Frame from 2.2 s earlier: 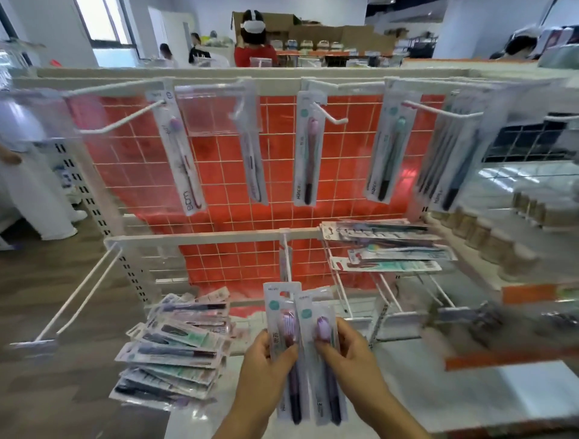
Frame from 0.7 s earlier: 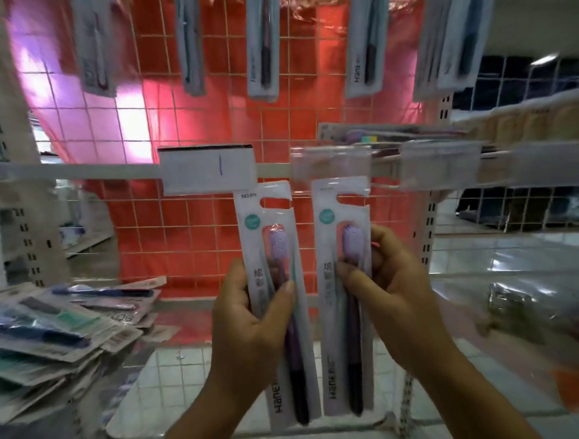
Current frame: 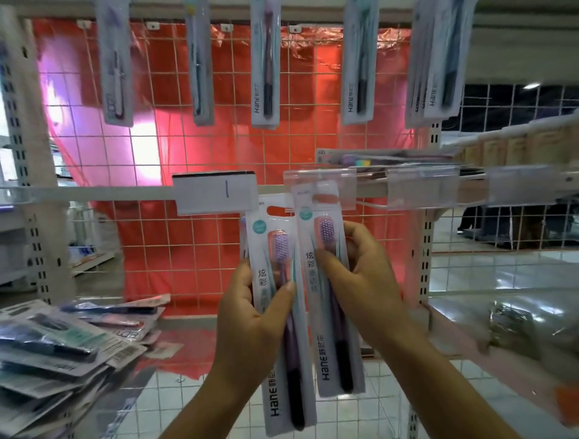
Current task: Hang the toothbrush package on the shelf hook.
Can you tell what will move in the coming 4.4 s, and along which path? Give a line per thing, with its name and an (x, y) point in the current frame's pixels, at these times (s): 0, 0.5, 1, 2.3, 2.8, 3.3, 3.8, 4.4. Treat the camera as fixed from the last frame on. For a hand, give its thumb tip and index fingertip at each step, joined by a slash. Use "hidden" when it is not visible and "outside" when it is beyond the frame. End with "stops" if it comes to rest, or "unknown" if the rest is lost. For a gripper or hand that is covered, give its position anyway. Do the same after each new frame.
purple Hane toothbrush package: (329, 290) (313, 277) (306, 252) hidden hidden hidden hidden hidden
purple Hane toothbrush package: (281, 312) (273, 321) (272, 304) (312, 294) (305, 263) (299, 252) stops
left hand: (295, 281)/(289, 257) (290, 287)/(284, 263) (287, 282)/(283, 259) (326, 270)/(321, 257) (300, 278)/(287, 253) (292, 292)/(282, 270) (306, 284)/(300, 269) (349, 196)/(341, 204)
right hand: (315, 245)/(317, 229) (302, 238)/(303, 239) (292, 232)/(299, 240) (322, 254)/(313, 263) (316, 238)/(312, 248) (313, 236)/(315, 243) (311, 262)/(308, 265) (347, 202)/(340, 195)

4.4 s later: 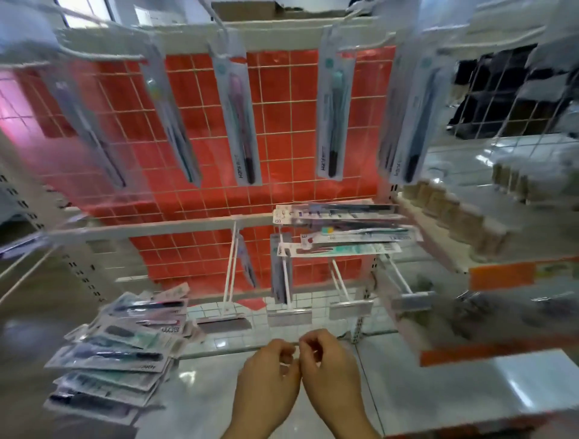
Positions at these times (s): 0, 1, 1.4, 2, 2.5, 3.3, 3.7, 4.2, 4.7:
pink Hane toothbrush package: (339, 249) (339, 249) (337, 249) (328, 250) (316, 227) (293, 214) (288, 213) (275, 206) (238, 194)
teal-yellow BOM toothbrush package: (360, 236) (360, 236) (366, 242) (367, 246) (333, 216) (333, 227) (332, 226) (341, 212) (338, 198)
left hand: (301, 349)/(299, 338) (302, 268)/(305, 263) (322, 265)/(325, 269) (318, 243)/(321, 242) (303, 215)/(309, 220) (288, 203)/(294, 204) (282, 201)/(289, 203) (265, 198)/(277, 197) (230, 185)/(242, 186)
right hand: (301, 340)/(297, 342) (333, 257)/(330, 235) (350, 278)/(340, 252) (330, 250)/(325, 241) (311, 218)/(305, 213) (320, 206)/(307, 201) (321, 203)/(309, 201) (329, 180)/(318, 190) (331, 151)/(313, 155)

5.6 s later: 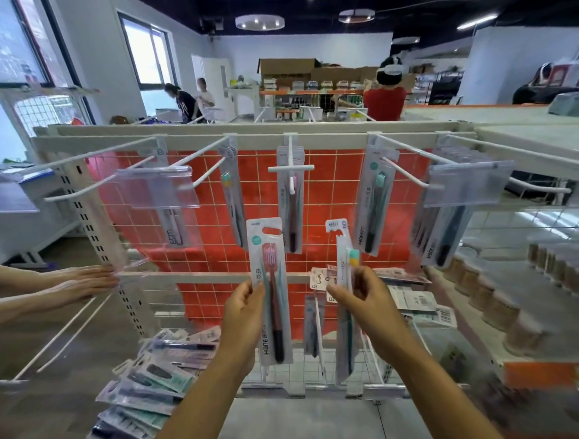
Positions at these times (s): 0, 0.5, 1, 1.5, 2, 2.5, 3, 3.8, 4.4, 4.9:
pink Hane toothbrush package: (271, 291) (287, 281) (285, 268) (291, 269) (287, 256) (292, 235) (290, 210) (291, 203) stops
teal-yellow BOM toothbrush package: (346, 300) (348, 299) (343, 284) (342, 280) (335, 279) (334, 272) (335, 264) (303, 276) (234, 263) (191, 247)
left hand: (267, 275)/(278, 280) (280, 273)/(292, 270) (278, 262)/(290, 261) (284, 262)/(297, 264) (282, 246)/(294, 250) (285, 229)/(295, 230) (287, 203)/(293, 207) (296, 257)/(304, 261) (228, 248)/(237, 248) (181, 234)/(192, 239)
right hand: (328, 283)/(334, 269) (327, 286)/(341, 273) (338, 270)/(340, 262) (336, 268)/(337, 260) (331, 268)/(332, 258) (333, 261)/(332, 254) (336, 249)/(333, 248) (308, 259)/(298, 258) (239, 258)/(233, 254) (218, 252)/(211, 251)

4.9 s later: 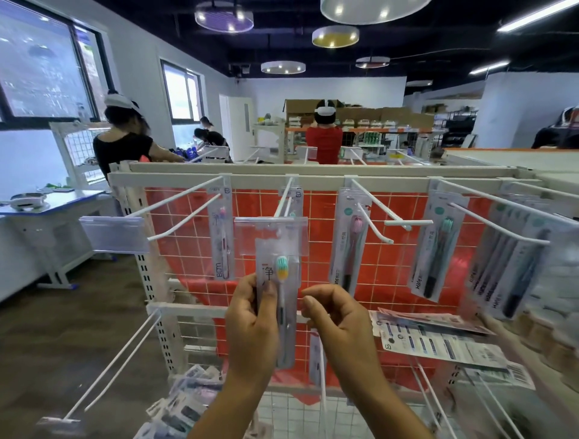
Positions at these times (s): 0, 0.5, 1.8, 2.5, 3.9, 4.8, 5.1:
teal-yellow BOM toothbrush package: (279, 291) (285, 271) (294, 235) stops
teal-yellow BOM toothbrush package: hidden hidden (442, 350) (442, 350) (404, 340) (395, 316) (387, 303)
pink-purple BOM toothbrush package: (441, 347) (441, 347) (441, 347) (444, 351) (429, 346) (415, 324) (412, 315)
left hand: (273, 279)/(281, 284) (283, 253)/(289, 260) (337, 344)/(340, 345) (397, 353)/(404, 341) (404, 370)/(407, 360) (406, 379)/(412, 374) (410, 380)/(400, 376)
right hand: (303, 298)/(297, 296) (303, 290)/(298, 290) (389, 364)/(379, 361) (408, 350)/(405, 326) (394, 344)/(388, 319) (407, 323)/(399, 305) (403, 316)/(399, 302)

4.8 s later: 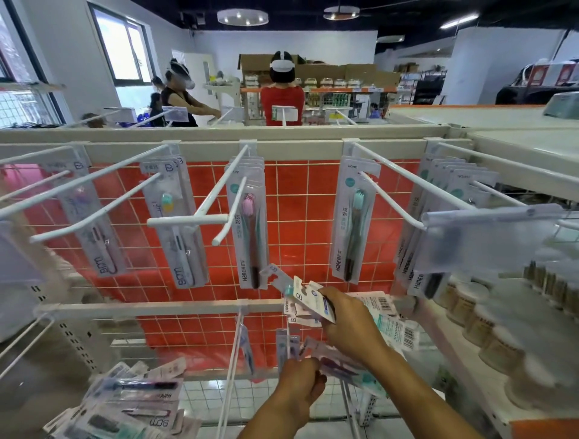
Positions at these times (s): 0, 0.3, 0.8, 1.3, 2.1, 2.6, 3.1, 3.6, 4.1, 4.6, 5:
teal-yellow BOM toothbrush package: (312, 303) (302, 291) (307, 304) (294, 313) (191, 350) (81, 350) (11, 333) (72, 296) (138, 247) (148, 238) (149, 236)
pink-purple BOM toothbrush package: (330, 312) (325, 304) (339, 325) (330, 341) (248, 353) (205, 356) (172, 347) (172, 333) (191, 314) (177, 332) (165, 350)
left hand: (319, 372)/(325, 368) (322, 375)/(316, 368) (301, 315)/(322, 318) (299, 325)/(297, 319) (199, 360)/(206, 344) (110, 373)/(122, 354) (61, 367)/(73, 341) (115, 316)/(117, 308) (163, 255)/(166, 251) (169, 253)/(175, 254) (137, 299)/(150, 296)
right hand: (319, 314)/(312, 293) (311, 308)/(310, 290) (305, 302)/(308, 284) (311, 304)/(305, 297) (240, 340)/(238, 319) (199, 347)/(196, 323) (161, 350)/(164, 321) (159, 327)/(162, 303) (183, 299)/(186, 282) (176, 307)/(173, 294) (159, 332)/(159, 317)

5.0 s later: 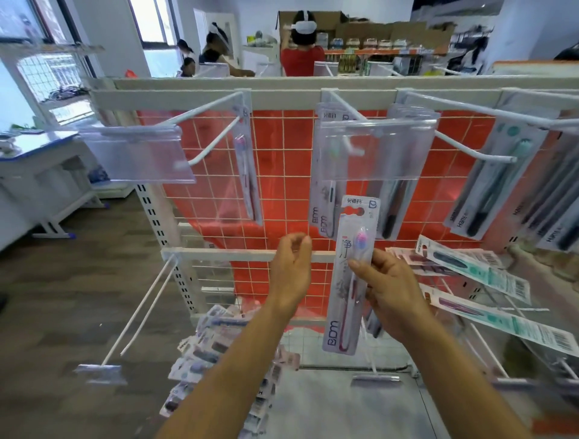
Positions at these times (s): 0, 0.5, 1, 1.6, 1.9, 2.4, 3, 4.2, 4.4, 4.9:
pink-purple BOM toothbrush package: (350, 275) (315, 275) (227, 236) (216, 224) (233, 193) (252, 170) (244, 176) stops
purple Hane toothbrush package: (498, 320) (498, 320) (498, 320) (498, 320) (498, 320) (498, 320) (498, 320) (492, 318) (494, 310) (461, 288)
left hand: (309, 234)/(310, 234) (326, 286)/(315, 265) (239, 268)/(237, 248) (222, 245)/(222, 234) (239, 202)/(243, 204) (250, 219)/(244, 221) (254, 235)/(237, 232) (437, 308)/(435, 301) (439, 303)/(440, 298) (473, 292)/(464, 270)
right hand: (349, 259)/(341, 248) (313, 266)/(308, 251) (278, 249)/(267, 242) (249, 249)/(242, 246) (268, 251)/(259, 249) (299, 266)/(294, 267) (318, 277)/(311, 276) (458, 316)/(455, 301) (457, 293)/(453, 285) (447, 255)/(444, 249)

